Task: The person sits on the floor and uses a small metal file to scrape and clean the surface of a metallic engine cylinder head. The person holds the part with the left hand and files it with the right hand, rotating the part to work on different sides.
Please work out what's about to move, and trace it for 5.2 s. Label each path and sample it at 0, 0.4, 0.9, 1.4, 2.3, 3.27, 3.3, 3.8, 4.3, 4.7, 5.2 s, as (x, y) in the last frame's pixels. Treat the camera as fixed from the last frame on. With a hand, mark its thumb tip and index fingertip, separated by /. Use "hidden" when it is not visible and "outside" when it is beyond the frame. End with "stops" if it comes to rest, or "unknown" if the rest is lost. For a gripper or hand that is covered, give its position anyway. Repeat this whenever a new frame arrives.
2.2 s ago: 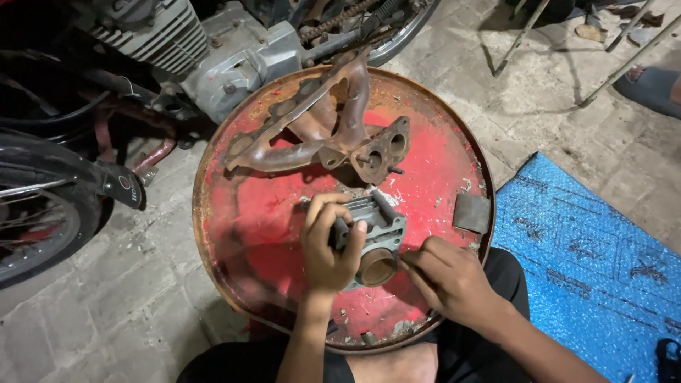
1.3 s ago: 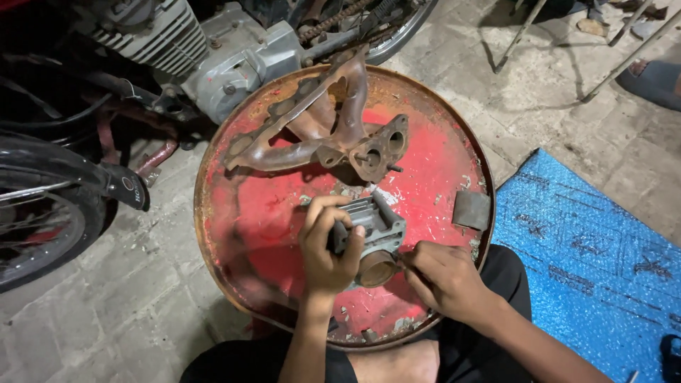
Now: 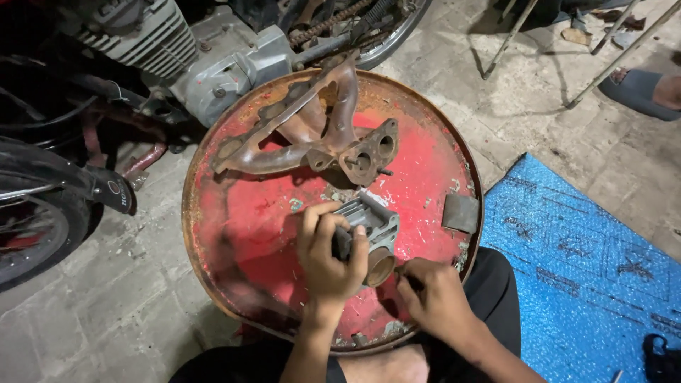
grey finned engine cylinder head: (365, 236) (359, 236) (361, 236) (361, 235) (357, 237) (365, 248) (367, 248) (384, 249) (385, 251) (383, 249) (379, 248)
left hand: (360, 230)/(350, 228) (349, 226)/(341, 225) (354, 229)/(342, 226) (353, 228)/(343, 227) (330, 238)/(343, 231) (352, 262)/(362, 244) (355, 263)/(363, 245) (380, 264)/(385, 249) (378, 260)/(383, 252) (373, 258)/(379, 254) (366, 258)/(373, 254)
right hand: (406, 287)/(401, 281) (398, 276)/(396, 281) (406, 291)/(405, 290) (410, 293)/(408, 297) (412, 295)/(409, 298) (401, 282)/(396, 278) (400, 283)/(396, 280) (405, 284)/(405, 293) (405, 294)/(407, 304) (400, 291)/(399, 293) (410, 279)/(405, 285)

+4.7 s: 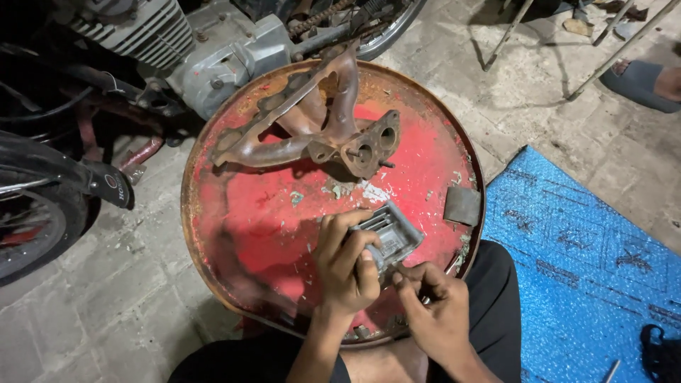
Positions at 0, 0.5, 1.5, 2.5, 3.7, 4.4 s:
grey finned engine cylinder head: (383, 240) (380, 240) (378, 240) (379, 239) (380, 240) (387, 227)
small metal file: (398, 270) (403, 265) (399, 270) (396, 272) (396, 275) (417, 255)
left hand: (373, 250)/(380, 246) (366, 250)/(373, 246) (363, 252)/(370, 247) (364, 247)/(372, 246) (369, 249)/(375, 247) (373, 224)/(384, 220)
right hand: (400, 283)/(399, 285) (409, 271)/(405, 277) (403, 275)/(401, 284) (401, 288)/(403, 280) (397, 284)/(399, 282) (423, 268)/(427, 264)

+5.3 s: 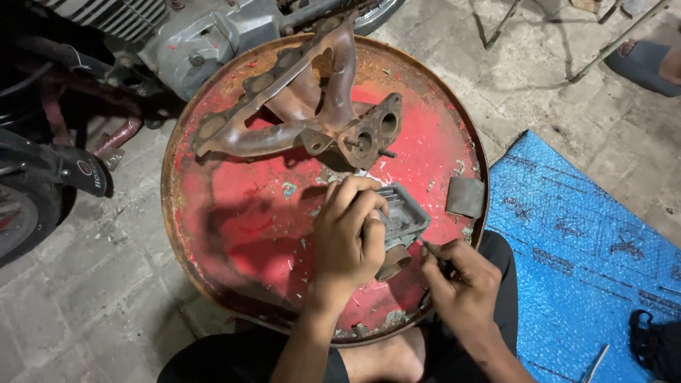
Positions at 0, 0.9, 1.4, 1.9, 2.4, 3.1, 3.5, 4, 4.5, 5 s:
grey finned engine cylinder head: (392, 226) (396, 227) (397, 229) (397, 229) (396, 229) (397, 230) (398, 231) (398, 231) (398, 232) (407, 227)
left hand: (374, 217)/(386, 212) (384, 222)/(392, 216) (387, 224)/(395, 220) (388, 225)/(393, 221) (386, 224)/(393, 220) (388, 226)/(396, 222) (388, 226)/(395, 223) (390, 228)/(396, 223) (389, 227)/(397, 223) (406, 221)/(406, 217)

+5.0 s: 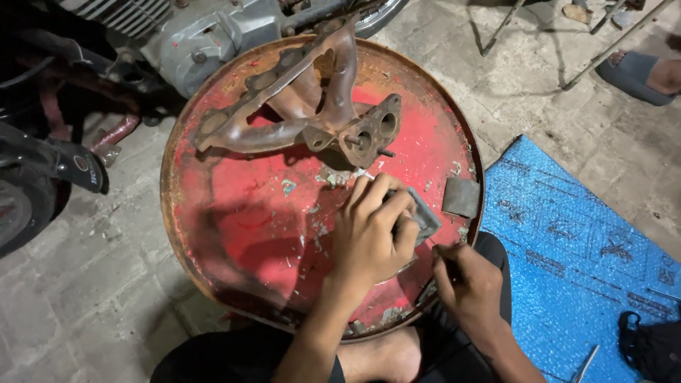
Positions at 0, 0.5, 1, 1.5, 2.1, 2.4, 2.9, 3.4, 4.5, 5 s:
grey finned engine cylinder head: (410, 226) (410, 228) (427, 217) (446, 208) (421, 243) (393, 234) (371, 215) (362, 211) (369, 218) (368, 219)
small metal file: (436, 250) (440, 240) (452, 235) (441, 241) (441, 256) (401, 268) (386, 255) (398, 235) (381, 265) (378, 269)
left hand: (409, 219)/(408, 215) (450, 185)/(439, 178) (469, 177)/(453, 174) (438, 180)/(443, 174) (437, 286)/(402, 211) (411, 258)/(394, 195) (385, 203)/(367, 171) (385, 192)/(367, 165) (387, 210)/(367, 174) (385, 210)/(366, 175)
right hand: (437, 259)/(439, 252) (442, 253)/(445, 245) (456, 246)/(455, 245) (441, 244)/(445, 248) (438, 263)/(433, 260) (409, 272)/(405, 277) (397, 274)/(393, 261) (400, 244)/(395, 241) (386, 289)/(379, 270) (379, 286)/(379, 274)

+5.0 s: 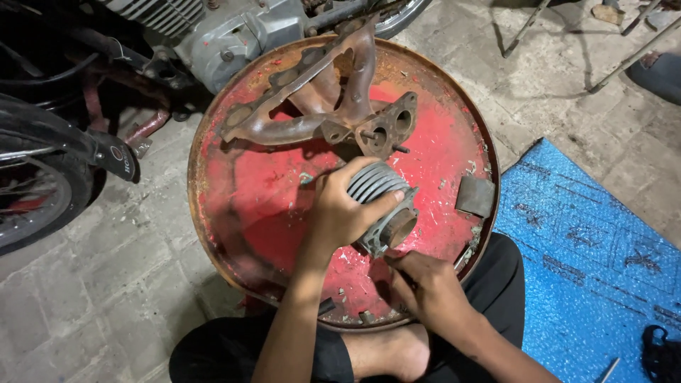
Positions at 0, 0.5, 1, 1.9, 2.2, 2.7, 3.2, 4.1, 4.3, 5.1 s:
right hand: (390, 275)/(390, 264) (401, 278)/(398, 273) (395, 277)/(396, 273) (398, 272)/(394, 271) (402, 273)/(399, 274) (402, 271)/(403, 273) (399, 273)/(393, 268) (392, 269)/(387, 269) (394, 268)/(390, 267) (398, 266)/(397, 271)

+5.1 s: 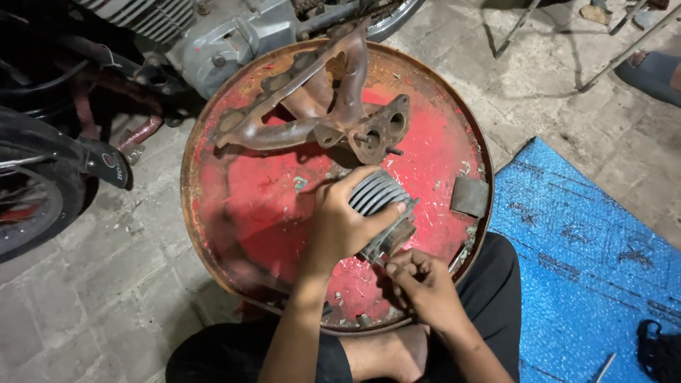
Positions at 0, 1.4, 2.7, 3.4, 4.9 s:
grey finned engine cylinder head: (381, 214) (316, 257) (346, 242) (347, 240) (352, 232)
left hand: (399, 209)/(382, 173) (284, 266)/(279, 236) (321, 244)/(322, 221) (320, 240)/(321, 219) (327, 223)/(326, 212)
right hand: (392, 268)/(391, 273) (402, 269)/(401, 262) (377, 286)/(378, 271) (375, 292)/(376, 287) (377, 287)/(379, 277)

